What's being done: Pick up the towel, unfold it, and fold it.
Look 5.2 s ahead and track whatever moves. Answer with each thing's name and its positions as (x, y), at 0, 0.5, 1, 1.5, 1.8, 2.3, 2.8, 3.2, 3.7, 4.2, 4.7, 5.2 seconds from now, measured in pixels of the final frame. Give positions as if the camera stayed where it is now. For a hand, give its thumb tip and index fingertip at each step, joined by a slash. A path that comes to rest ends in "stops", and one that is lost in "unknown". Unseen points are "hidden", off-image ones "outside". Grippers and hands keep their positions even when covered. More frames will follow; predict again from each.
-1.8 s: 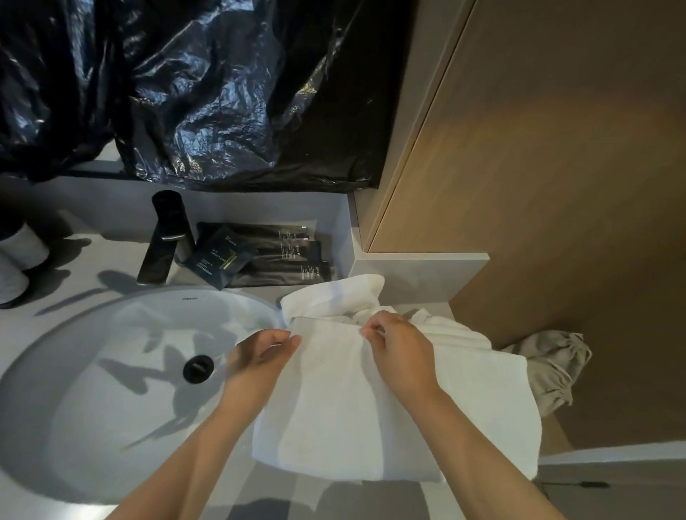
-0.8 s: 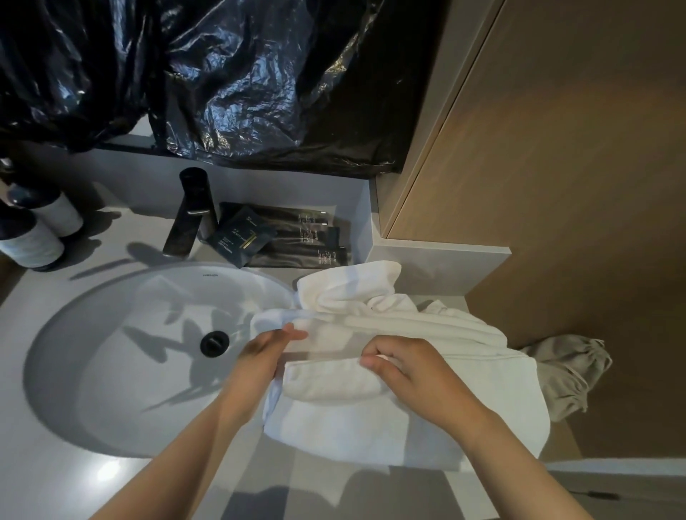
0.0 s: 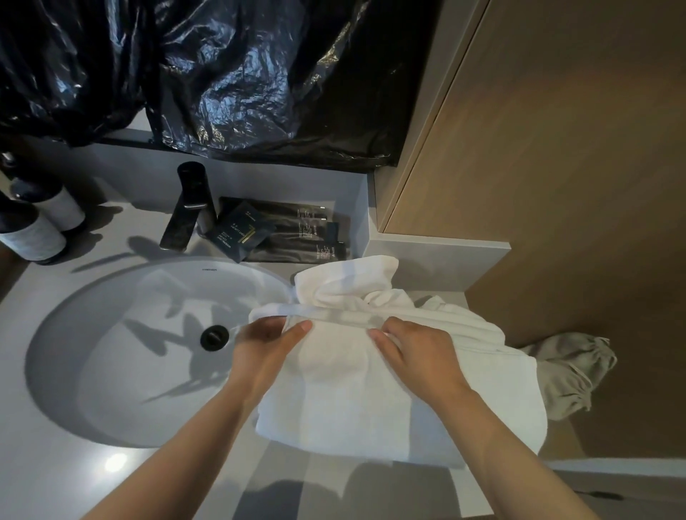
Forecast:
folded white hand towel: (391, 395) (395, 401) (397, 407) (397, 403) (398, 400) (404, 409) (408, 421) (398, 411) (397, 403) (399, 408) (395, 401) (409, 405)
left hand: (308, 323)/(300, 338) (286, 339)/(274, 348) (302, 360)/(294, 374) (296, 384)/(279, 395) (305, 420)/(292, 408) (299, 428)/(291, 416) (294, 451)/(284, 441) (306, 468)/(293, 447) (299, 396)/(285, 407) (289, 362)/(282, 383) (284, 344)/(277, 374) (365, 346)/(358, 323)
right hand: (371, 331)/(389, 343) (383, 352)/(401, 355) (413, 350)/(440, 360) (408, 336)/(429, 350) (411, 331)/(431, 348) (335, 365)/(338, 354) (353, 384)/(360, 388) (319, 355)/(331, 355) (328, 347)/(341, 346) (415, 333)/(433, 354) (415, 323)/(427, 346) (482, 352)/(483, 340)

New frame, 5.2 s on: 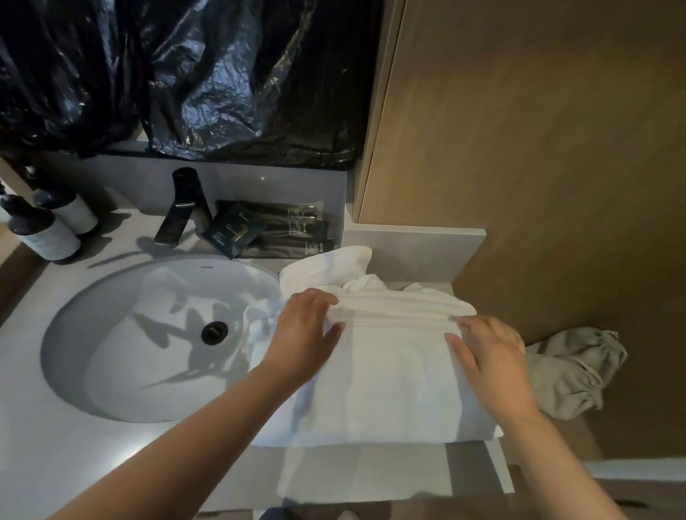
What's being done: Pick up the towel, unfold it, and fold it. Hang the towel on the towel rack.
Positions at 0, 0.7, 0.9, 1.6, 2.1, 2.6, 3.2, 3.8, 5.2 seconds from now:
folded white hand towel: (381, 384) (400, 396) (406, 398) (572, 207) outside (675, 165) outside outside hidden
left hand: (337, 328)/(331, 307) (419, 328)/(409, 318) (428, 316)/(422, 307) (641, 76)/(610, 106) outside outside unknown
right hand: (452, 332)/(456, 323) (495, 366)/(495, 387) (505, 357)/(517, 379) outside outside outside unknown

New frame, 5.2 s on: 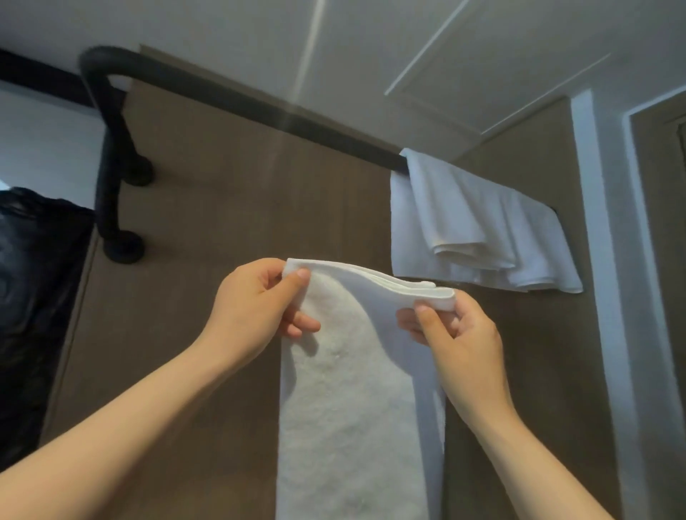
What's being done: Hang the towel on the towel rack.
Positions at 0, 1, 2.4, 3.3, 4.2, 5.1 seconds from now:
folded white hand towel: (362, 402) (345, 247) (339, 250) (342, 226) (343, 205) (339, 196)
left hand: (304, 269)/(305, 291) (335, 98)/(332, 104) (316, 154)/(292, 143) (312, 92)/(273, 91) (334, 142)/(288, 97) (311, 175)/(292, 177)
right hand: (420, 306)/(416, 293) (389, 174)/(411, 134) (396, 146)/(399, 126) (401, 144)/(405, 173) (371, 132)/(378, 153) (389, 175)/(383, 184)

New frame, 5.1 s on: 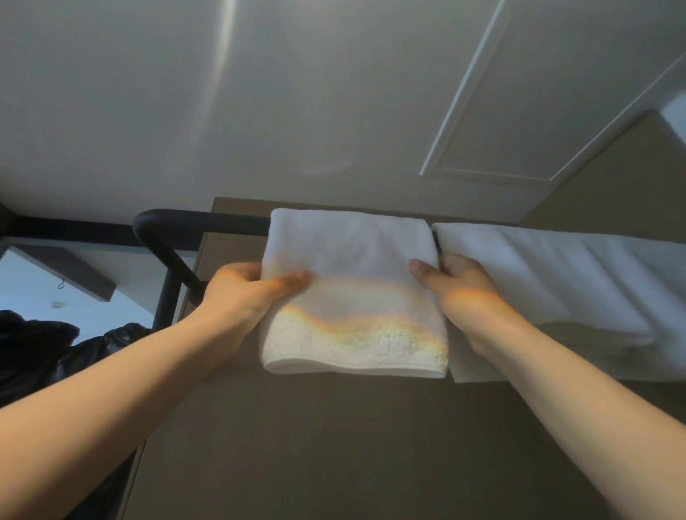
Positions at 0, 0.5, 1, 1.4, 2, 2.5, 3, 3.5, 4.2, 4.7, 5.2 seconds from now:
folded white hand towel: (354, 292) (348, 285) (342, 284) (342, 289) (343, 288) (344, 285) (342, 288) (341, 290) (358, 292) (364, 292) (366, 288)
left hand: (311, 277)/(298, 281) (310, 257)/(294, 286) (303, 299)/(308, 306) (294, 314)/(297, 324) (298, 317)/(286, 340) (304, 315)/(279, 308) (308, 276)/(293, 285) (309, 279)/(296, 283) (330, 285)/(319, 287) (338, 285)/(323, 286) (335, 313)/(326, 310)
right hand: (411, 256)/(410, 267) (413, 245)/(417, 256) (385, 315)/(382, 323) (386, 326)/(386, 326) (381, 323)/(379, 319) (392, 322)/(393, 323) (378, 321)/(425, 277) (328, 204)/(350, 233) (348, 204)/(367, 229) (358, 210)/(373, 232) (374, 345)/(379, 300)

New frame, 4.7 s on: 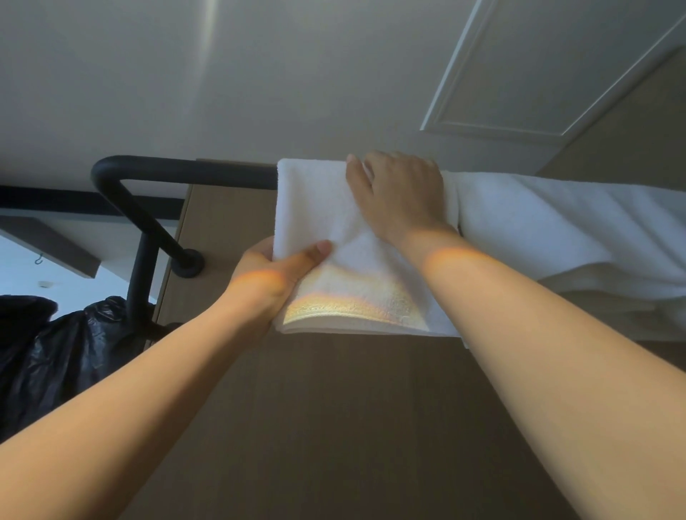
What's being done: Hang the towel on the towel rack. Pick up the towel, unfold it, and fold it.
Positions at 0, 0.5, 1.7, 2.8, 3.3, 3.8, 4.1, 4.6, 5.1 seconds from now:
left hand: (332, 239)/(315, 243) (329, 271)/(319, 270) unknown
right hand: (355, 156)/(371, 183) (374, 307)/(379, 259) unknown

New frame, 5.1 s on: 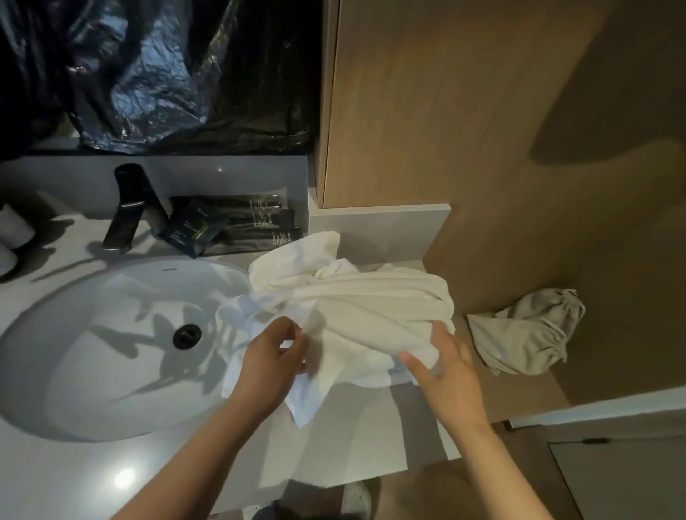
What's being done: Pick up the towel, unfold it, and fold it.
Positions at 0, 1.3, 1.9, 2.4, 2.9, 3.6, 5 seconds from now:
crumpled white towel: (345, 319) (361, 291) (372, 274) (376, 275) (375, 317) (372, 320) (340, 328)
left hand: (299, 333)/(302, 345) (269, 239)/(272, 257) (279, 210)/(283, 231) (299, 202)/(300, 218) (338, 306)/(324, 307) (335, 362)/(325, 359) (273, 192)/(263, 222)
right hand: (402, 351)/(435, 319) (420, 184)/(412, 192) (457, 113)/(451, 107) (495, 129)/(488, 177) (454, 288)/(464, 257) (434, 327)/(426, 315) (411, 264)/(408, 274)

